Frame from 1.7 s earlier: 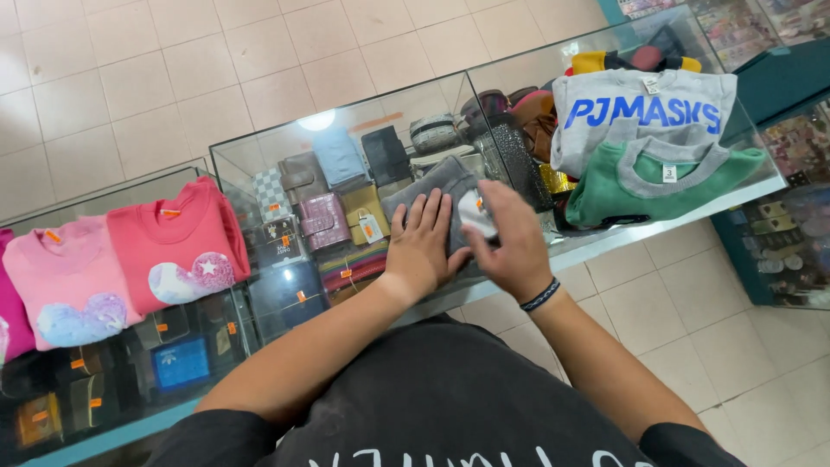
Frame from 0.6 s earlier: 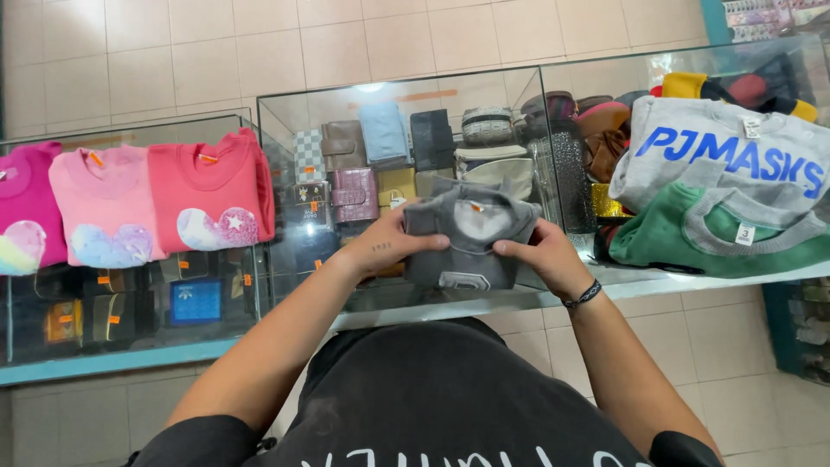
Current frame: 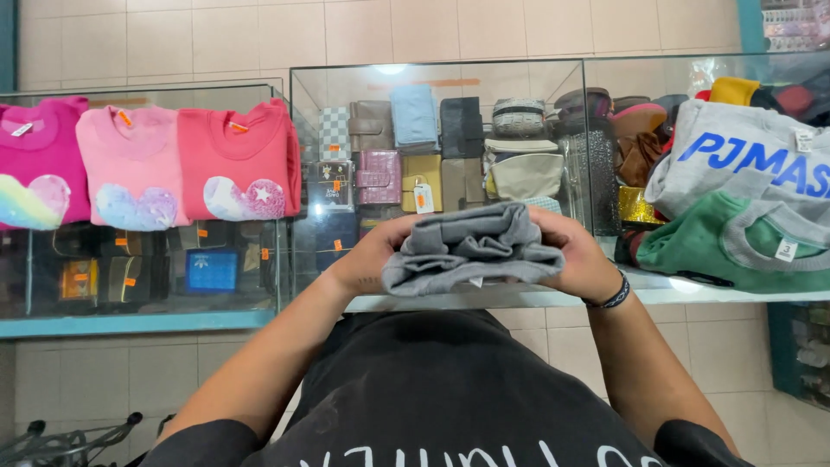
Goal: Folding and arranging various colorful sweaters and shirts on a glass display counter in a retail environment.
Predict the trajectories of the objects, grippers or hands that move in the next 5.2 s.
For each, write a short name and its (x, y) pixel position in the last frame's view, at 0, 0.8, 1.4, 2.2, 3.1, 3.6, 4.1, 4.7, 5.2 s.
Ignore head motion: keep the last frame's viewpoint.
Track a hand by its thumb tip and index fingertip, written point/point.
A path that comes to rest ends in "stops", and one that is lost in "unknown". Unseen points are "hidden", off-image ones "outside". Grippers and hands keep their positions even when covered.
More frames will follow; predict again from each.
grey sweater with letter patch: (472, 249) (401, 216) (358, 161) (342, 156) stops
green sweater with grey collar: (742, 246) (742, 246) (742, 246) (742, 246) (742, 246) (742, 246) (742, 246) (742, 246) (715, 246)
left hand: (448, 275)/(453, 241) (334, 210)/(330, 183) (198, 201)/(159, 154) (241, 204)/(204, 148) (228, 151)/(193, 110) (241, 200)/(232, 161) (246, 196)/(243, 159) (336, 267)/(344, 258) (526, 277)/(530, 270)
right hand: (499, 268)/(495, 224) (425, 209)/(430, 179) (358, 193)/(408, 150) (345, 182)/(394, 146) (371, 230)/(402, 197) (374, 231)/(404, 196) (371, 230)/(400, 196) (549, 247)/(575, 228) (726, 280)/(804, 260)

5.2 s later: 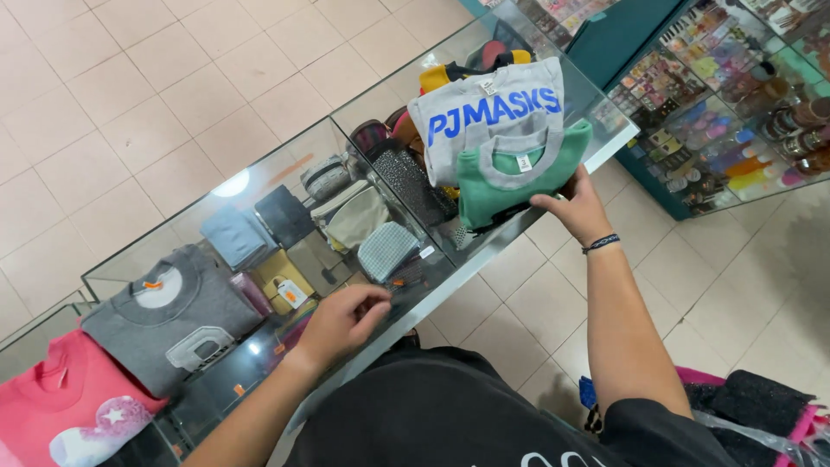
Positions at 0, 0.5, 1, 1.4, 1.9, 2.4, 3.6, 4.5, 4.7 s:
grey sweater with letter patch: (172, 320) (172, 320) (172, 320) (172, 320) (172, 320) (172, 320) (172, 320) (213, 271) (206, 276)
green sweater with grey collar: (519, 175) (486, 221) (374, 259) (348, 260) (341, 249) (340, 259) (355, 257) (352, 207) (235, 237)
coral sweater with sequin heart: (71, 409) (71, 409) (71, 409) (71, 409) (71, 409) (71, 409) (71, 409) (145, 339) (148, 333)
left hand: (387, 305)/(389, 297) (477, 197)/(459, 211) (304, 250)/(349, 253) (298, 288)/(284, 277) (283, 274)/(290, 264) (321, 272)/(299, 253) (323, 278)/(323, 255) (208, 314)/(152, 293) (215, 314)/(166, 283)
right hand: (524, 201)/(557, 154) (503, 224)/(506, 209) (399, 212)/(391, 222) (370, 245)/(384, 209) (375, 212)/(370, 210) (317, 245)/(302, 229) (326, 269)/(352, 255) (349, 236)/(331, 174) (215, 293)/(172, 209)

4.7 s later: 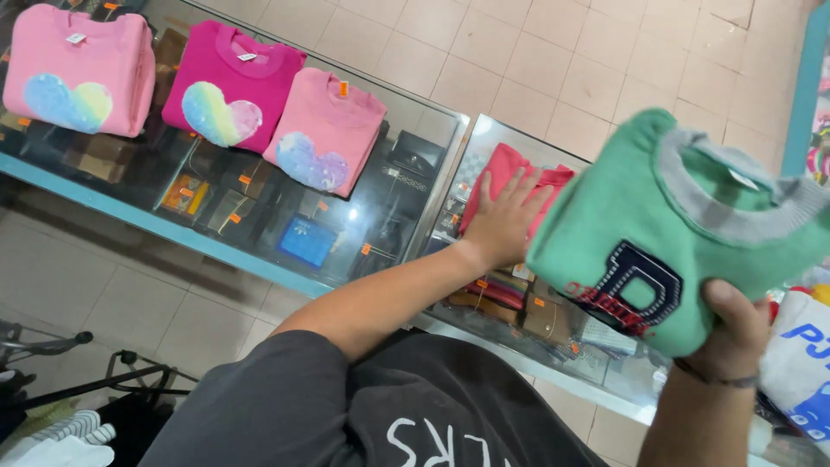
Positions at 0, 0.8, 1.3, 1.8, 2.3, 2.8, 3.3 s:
green sweater with grey collar: (674, 240) (431, 152) (432, 166) (423, 155) stops
light pink sweater with blue-purple heart: (326, 132) (325, 123) (341, 114) (325, 117) (330, 111) stops
left hand: (553, 241)/(551, 188) (350, 183)/(343, 134) (353, 148)/(354, 127) (336, 128)/(335, 120) (344, 147)/(336, 121) (358, 155)/(340, 128) (426, 227)/(442, 176)
right hand: (716, 285)/(740, 206) (405, 187)/(432, 159) (399, 194)/(426, 156) (356, 186)/(396, 135) (547, 185)/(603, 161) (531, 221)/(587, 204) (568, 227)/(605, 216)

